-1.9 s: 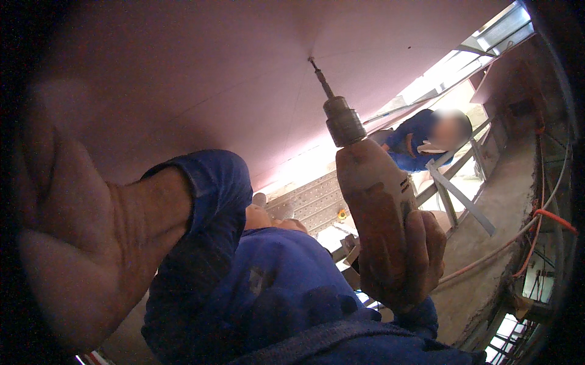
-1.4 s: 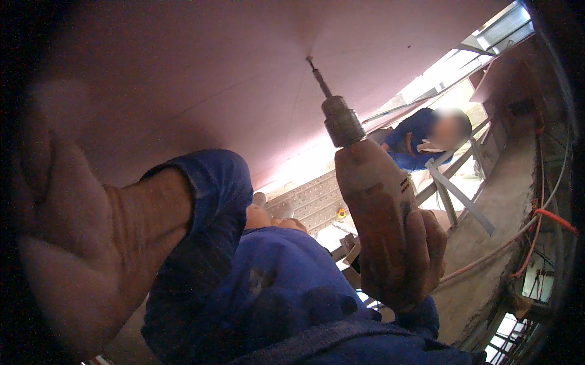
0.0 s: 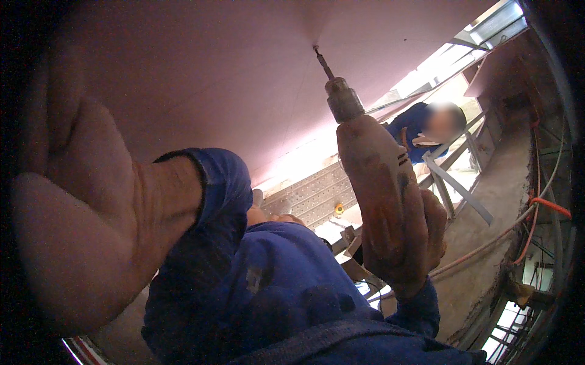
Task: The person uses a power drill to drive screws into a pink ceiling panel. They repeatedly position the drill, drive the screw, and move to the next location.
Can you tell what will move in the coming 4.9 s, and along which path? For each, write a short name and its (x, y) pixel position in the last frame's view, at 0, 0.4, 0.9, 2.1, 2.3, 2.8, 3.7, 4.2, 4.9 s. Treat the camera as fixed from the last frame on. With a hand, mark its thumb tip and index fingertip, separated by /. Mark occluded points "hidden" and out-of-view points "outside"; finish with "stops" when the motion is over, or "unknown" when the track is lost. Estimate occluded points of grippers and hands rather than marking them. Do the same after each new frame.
orange power drill: (375, 176) (373, 175) (374, 166) (329, 200) (321, 203) (312, 203) (276, 228) (276, 230) (258, 240)
black screw: hidden hidden hidden hidden hidden hidden (187, 94) (191, 93) (163, 129)
right hand: (371, 216)/(401, 186) (371, 215)/(401, 185) (375, 203)/(405, 173) (329, 231)/(348, 195) (324, 236)/(343, 196) (307, 239)/(333, 201) (274, 268)/(315, 231) (275, 271)/(314, 234) (264, 272)/(304, 244)

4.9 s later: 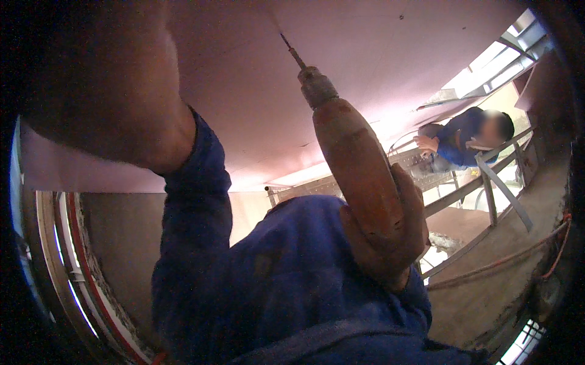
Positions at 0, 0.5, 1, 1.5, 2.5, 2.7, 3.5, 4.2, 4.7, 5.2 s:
orange power drill: (354, 160) (345, 152) (343, 155) (342, 153) (335, 142) (334, 137) (387, 155) (393, 175) (384, 178) (384, 178)
right hand: (348, 202)/(401, 162) (342, 192)/(387, 158) (342, 192)/(384, 156) (350, 189)/(367, 159) (344, 179)/(338, 155) (341, 177)/(351, 149) (381, 189)/(408, 158) (392, 200)/(408, 182) (385, 203)/(399, 182) (384, 203)/(395, 182)

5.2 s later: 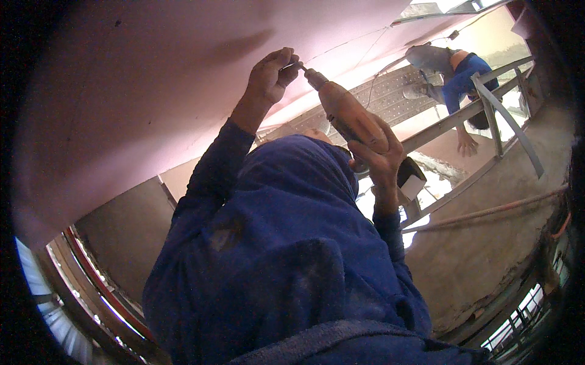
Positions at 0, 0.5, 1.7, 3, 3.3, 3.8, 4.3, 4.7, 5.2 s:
orange power drill: (349, 113) (349, 111) (340, 91) (344, 89) (343, 88) (338, 91) stops
left hand: (283, 51)/(289, 52) (288, 48)/(291, 49) (290, 22)/(295, 21) unknown
right hand: (352, 145)/(366, 115) (350, 142)/(366, 113) (338, 125)/(356, 97) (343, 121)/(358, 95) (341, 113)/(358, 88) (335, 119)/(357, 91) (331, 122)/(353, 92) (330, 122)/(354, 92) (332, 122)/(358, 91)

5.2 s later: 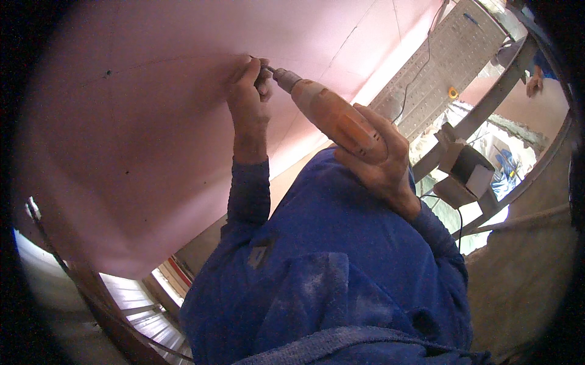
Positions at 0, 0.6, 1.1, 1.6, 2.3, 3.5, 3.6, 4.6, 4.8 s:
orange power drill: (334, 117) (333, 117) (327, 122) (323, 118) (320, 118) (312, 114) (312, 114) (307, 95) (309, 96)
left hand: (254, 58)/(264, 62) (253, 60)/(264, 63) (269, 81)/(275, 83) (277, 84)/(280, 83) (279, 88)/(285, 82) (276, 82)/(283, 79) (276, 82)/(283, 79) (284, 92)/(285, 83) (283, 96)/(283, 91)
right hand: (341, 152)/(360, 106) (343, 153)/(358, 107) (336, 157)/(353, 111) (331, 154)/(350, 103) (331, 148)/(344, 101) (329, 142)/(334, 102) (329, 141)/(334, 101) (335, 123)/(324, 93) (333, 131)/(330, 93)

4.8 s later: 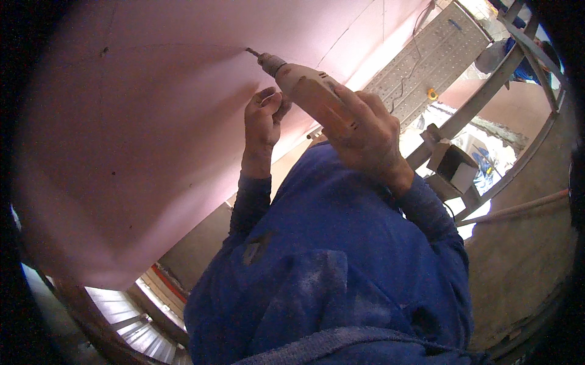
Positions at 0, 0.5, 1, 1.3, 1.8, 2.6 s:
orange power drill: (313, 94) (364, 105) (368, 112) (364, 113) (351, 107) (347, 107)
left hand: (275, 94)/(275, 89) (289, 91)/(291, 84) (291, 68)/(299, 67) (295, 72)/(303, 71) (299, 64)/(309, 63) (295, 73)/(300, 71)
right hand: (333, 130)/(336, 92) (367, 139)/(384, 101) (376, 144)/(386, 106) (373, 142)/(381, 106) (359, 133)/(370, 103) (352, 130)/(364, 101)

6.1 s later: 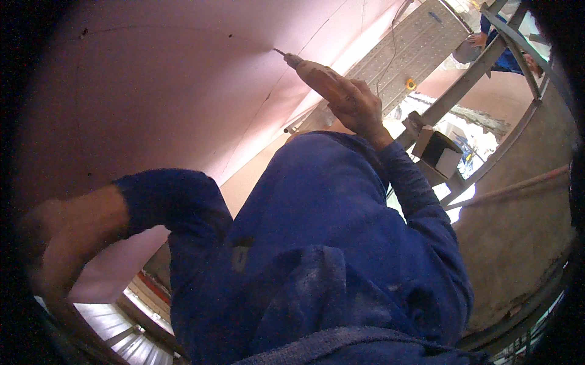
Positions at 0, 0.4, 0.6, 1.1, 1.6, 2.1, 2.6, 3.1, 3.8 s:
orange power drill: (324, 82) (375, 84) (378, 75) (336, 81) (315, 90) (316, 93) (324, 95) (328, 89) (328, 90)
right hand: (333, 103)/(339, 75) (364, 100)/(384, 81) (370, 99)/(392, 81) (324, 107)/(352, 77) (439, 138)/(442, 137) (428, 141)/(428, 140) (429, 136)/(434, 136) (434, 133)/(442, 131) (438, 130)/(443, 127)

